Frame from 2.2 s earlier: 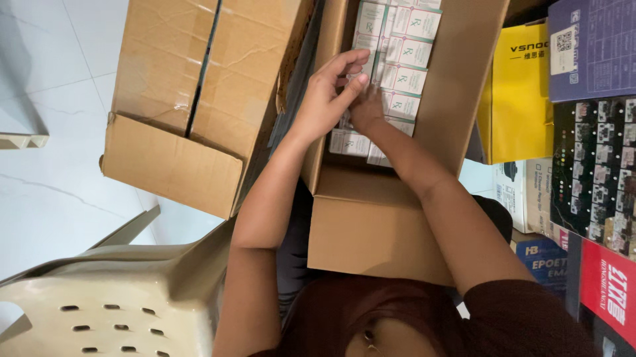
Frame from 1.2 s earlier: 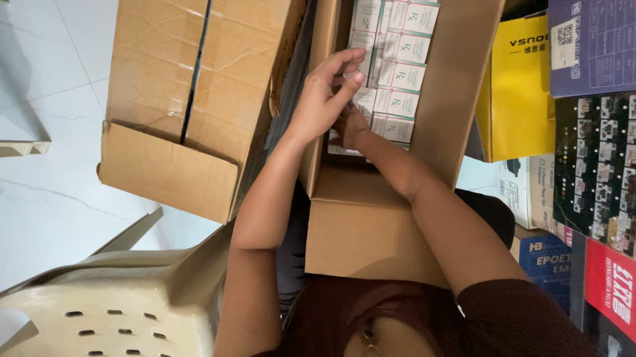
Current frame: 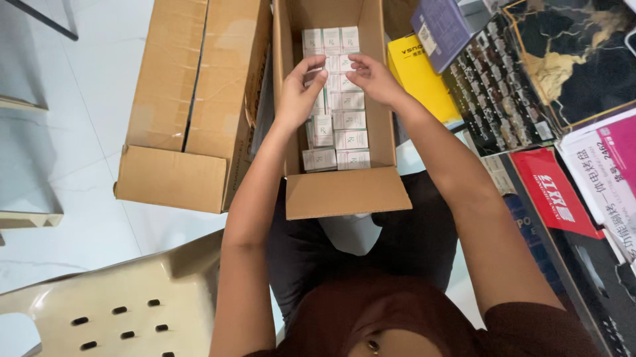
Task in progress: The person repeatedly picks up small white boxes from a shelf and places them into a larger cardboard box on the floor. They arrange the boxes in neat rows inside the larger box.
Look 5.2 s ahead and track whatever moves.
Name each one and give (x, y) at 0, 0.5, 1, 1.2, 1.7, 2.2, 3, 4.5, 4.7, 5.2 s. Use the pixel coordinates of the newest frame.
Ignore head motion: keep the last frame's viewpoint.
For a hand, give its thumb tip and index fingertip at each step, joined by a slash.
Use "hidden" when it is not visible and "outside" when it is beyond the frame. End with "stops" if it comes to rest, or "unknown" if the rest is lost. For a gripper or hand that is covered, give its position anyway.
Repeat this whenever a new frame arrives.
small white Rx box: hidden hidden hidden hidden hidden hidden (321, 88) (356, 51) (358, 44) (356, 26)
left hand: (325, 73)/(323, 57) (337, 46)/(332, 41) (344, 65)/(342, 47) (341, 66)/(341, 41) (336, 59)/(343, 34) (336, 60)/(339, 52) (320, 104)/(304, 100) (340, 66)/(340, 67) (345, 64)/(343, 60) (346, 61)/(347, 49)
right hand: (349, 76)/(350, 59) (360, 61)/(361, 43) (361, 45)/(364, 15) (367, 39)/(370, 12) (370, 38)/(371, 16) (370, 46)/(368, 29) (366, 50)/(363, 34) (366, 41)/(363, 27) stops

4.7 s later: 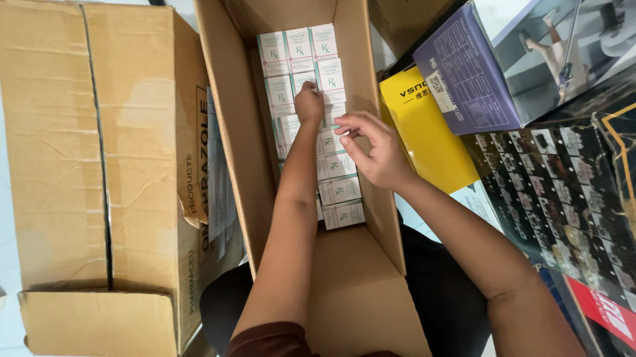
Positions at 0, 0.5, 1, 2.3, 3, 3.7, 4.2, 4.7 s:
small white Rx box: (331, 79) (325, 58) (303, 50) stops
small white Rx box: hidden hidden hidden hidden (315, 118) (271, 74) (284, 62) (292, 57)
left hand: (318, 92)/(314, 87) (319, 90)/(317, 74) (321, 77)/(314, 53) (275, 120)/(244, 88) (290, 133)/(278, 110) (288, 122)/(268, 111) (288, 137)/(266, 125) (279, 142)/(270, 142)
right hand: (344, 138)/(336, 122) (342, 136)/(335, 119) (340, 126)/(335, 98) (283, 91)/(287, 60) (309, 149)/(303, 132) (285, 76)/(285, 80) (283, 71)/(281, 74) (278, 113)/(290, 119)

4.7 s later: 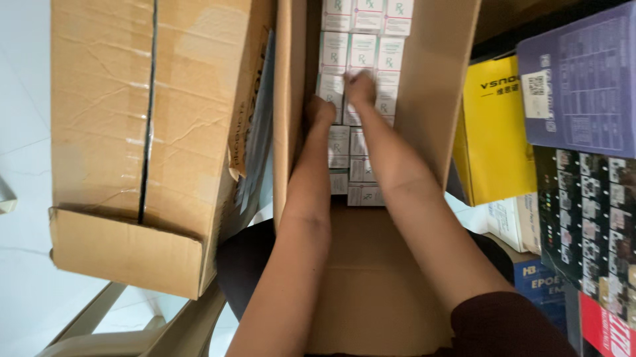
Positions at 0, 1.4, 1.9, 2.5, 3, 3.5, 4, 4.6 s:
small white Rx box: (331, 93) (338, 52) outside (352, 8) stops
small white Rx box: hidden hidden hidden hidden (352, 153) (346, 139) (373, 85) (400, 70)
left hand: (331, 103)/(321, 100) (340, 68)/(323, 54) (372, 44)/(358, 13) (535, 119)/(563, 57) (355, 118)/(350, 109) (345, 140)/(325, 119) (366, 74)/(357, 60) (394, 56)/(386, 52)
right hand: (342, 71)/(352, 81) (357, 24)/(371, 23) (463, 8)/outside (628, 131)/(634, 78) (433, 85)/(433, 56) (437, 59)/(431, 38) (440, 58)/(432, 41) (443, 61)/(432, 45)

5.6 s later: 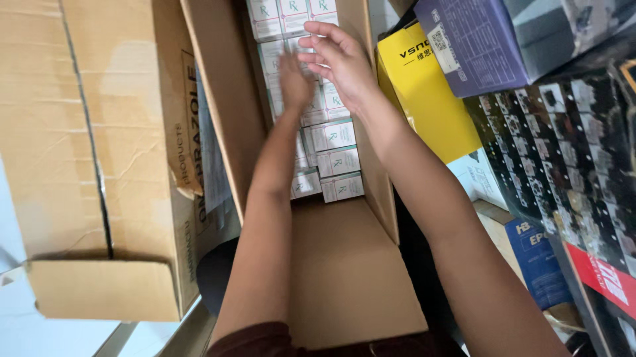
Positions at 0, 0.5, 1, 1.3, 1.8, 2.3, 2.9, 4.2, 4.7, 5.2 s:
small white Rx box: (333, 136) (336, 141) (311, 91) (296, 69) (297, 66) (297, 71) (302, 72) (304, 64) stops
small white Rx box: hidden hidden hidden hidden hidden hidden (289, 120) (286, 98) (288, 47) (287, 24)
left hand: (309, 76)/(294, 48) (323, 139)/(324, 129) (301, 105)/(292, 93) (285, 82)/(283, 70) (283, 88)/(265, 81) (281, 96)/(265, 90) (304, 133)/(295, 121) (304, 133)/(262, 112) (276, 108)/(260, 76) (276, 66)/(265, 49)
right hand: (317, 38)/(308, 27) (317, 64)/(308, 47) (330, 73)/(332, 45) (311, 88)/(313, 43) (299, 72)/(315, 58) (303, 83)/(316, 65) (305, 93)/(302, 76) (301, 78)/(297, 91) (323, 54)/(305, 42) (301, 39)/(303, 10)

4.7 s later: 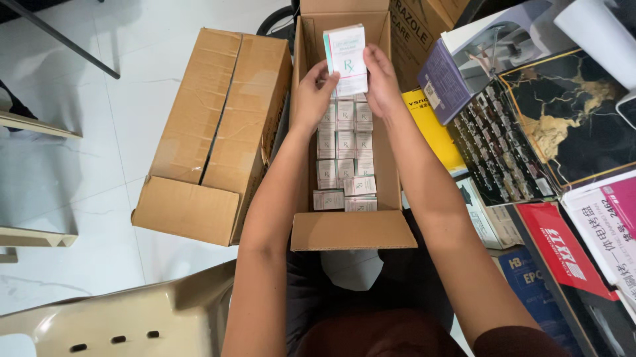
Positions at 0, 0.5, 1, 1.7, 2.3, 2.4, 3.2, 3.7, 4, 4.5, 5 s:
small white Rx box: (347, 61) (341, 67) (326, 109) (325, 102) stops
small white Rx box: (360, 185) (360, 185) (360, 185) (352, 181) (348, 150) (352, 138) (345, 136) (362, 141) stops
small white Rx box: (361, 204) (361, 204) (361, 204) (361, 204) (361, 204) (361, 204) (361, 204) (355, 202) (355, 204) (352, 184) (340, 117)
left hand: (337, 76)/(331, 64) (333, 84)/(328, 77) (314, 118)/(313, 114) (329, 114)/(311, 111) (350, 125)/(346, 134) (348, 128)/(345, 126) (342, 133)/(332, 135) (356, 143)/(348, 147) (360, 138)/(352, 139) (335, 125)/(326, 127) (326, 103)/(326, 104)
right hand: (368, 51)/(359, 47) (352, 71)/(355, 60) (351, 145)/(351, 136) (355, 186)/(345, 170) (341, 144)/(343, 134) (345, 130)/(347, 120) (345, 185)/(347, 182) (348, 205)/(351, 202) (349, 207)/(351, 202) (339, 182)/(341, 170) (344, 105)/(343, 98)

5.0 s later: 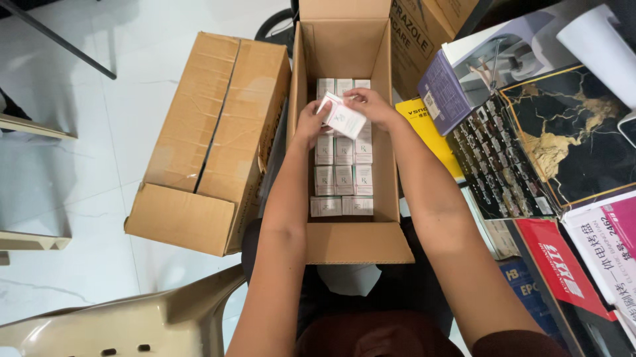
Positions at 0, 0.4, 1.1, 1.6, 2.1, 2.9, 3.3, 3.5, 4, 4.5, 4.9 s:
small white Rx box: (342, 116) (333, 97) (338, 143) (342, 143) (342, 142) hidden hidden hidden hidden (370, 186) (370, 186)
left hand: (327, 101)/(327, 102) (316, 97)/(317, 101) (332, 146)/(327, 142) (335, 142)/(328, 141) (336, 137)/(330, 135) (461, 10)/outside outside outside outside outside outside
right hand: (345, 103)/(344, 96) (349, 96)/(354, 90) (337, 139)/(346, 122) (351, 145)/(363, 153) (352, 144)/(365, 152) (496, 13)/outside unknown

